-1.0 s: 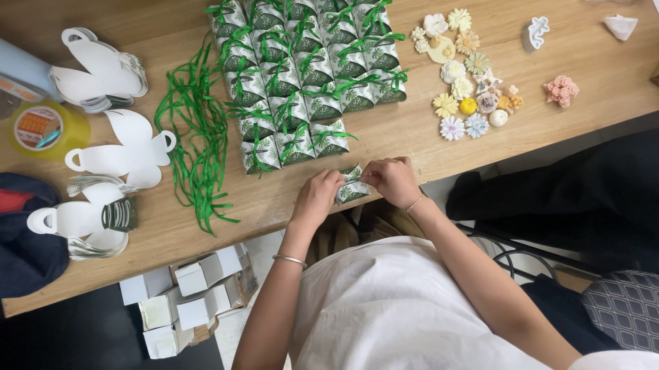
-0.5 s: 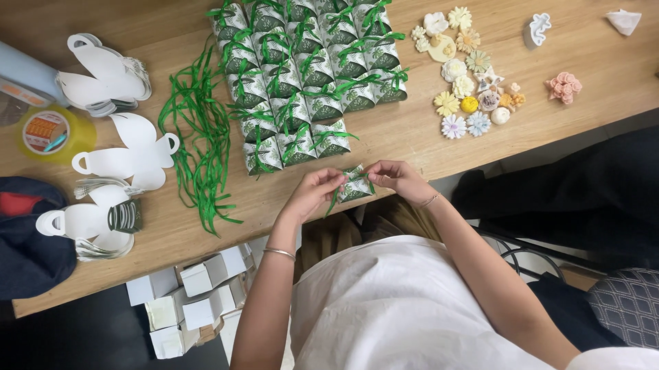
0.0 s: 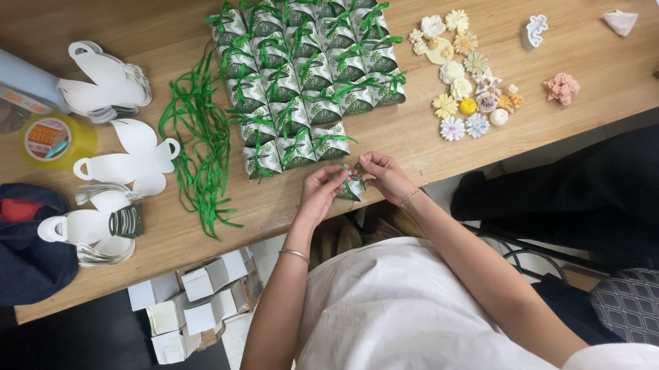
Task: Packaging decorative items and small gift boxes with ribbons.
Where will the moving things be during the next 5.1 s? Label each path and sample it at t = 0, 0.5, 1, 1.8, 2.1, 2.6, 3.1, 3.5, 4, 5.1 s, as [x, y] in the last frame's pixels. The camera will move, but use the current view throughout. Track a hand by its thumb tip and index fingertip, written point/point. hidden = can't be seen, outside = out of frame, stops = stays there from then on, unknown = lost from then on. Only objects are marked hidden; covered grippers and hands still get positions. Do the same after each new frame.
left hand: [342, 175]/[344, 168] [346, 175]/[345, 168] [345, 174]/[343, 170] [346, 173]/[344, 171] [347, 179]/[344, 177] [345, 182]/[346, 177] [345, 179]/[341, 173] [345, 176]/[344, 172] [342, 184]/[338, 186] [347, 203]/[345, 206]
right hand: [364, 159]/[359, 166] [357, 168]/[352, 163] [354, 174]/[348, 166] [351, 173]/[349, 170] [354, 170]/[353, 171] [351, 172]/[351, 171] [349, 174]/[349, 172] [355, 165]/[350, 169] [349, 177]/[347, 178] [335, 169]/[337, 167]

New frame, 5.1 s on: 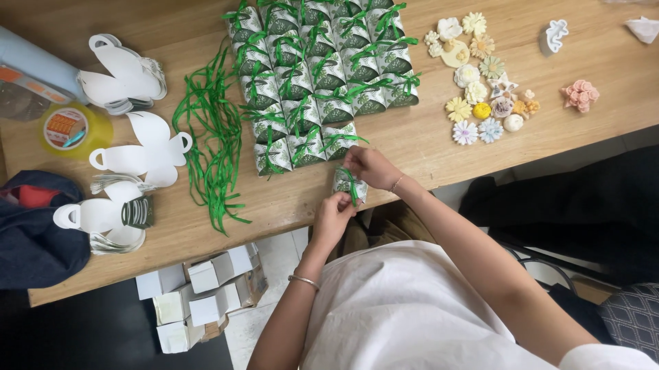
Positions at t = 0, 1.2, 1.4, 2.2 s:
small green and white gift box with green ribbon: [350, 186] [348, 179] [350, 178] [376, 133]
left hand: [357, 202]/[354, 205] [340, 213]/[334, 210] [338, 231]/[336, 226] [333, 237]/[330, 233]
right hand: [346, 168]/[348, 166] [365, 176]/[353, 158] [357, 179]/[351, 176] [384, 128]/[383, 124]

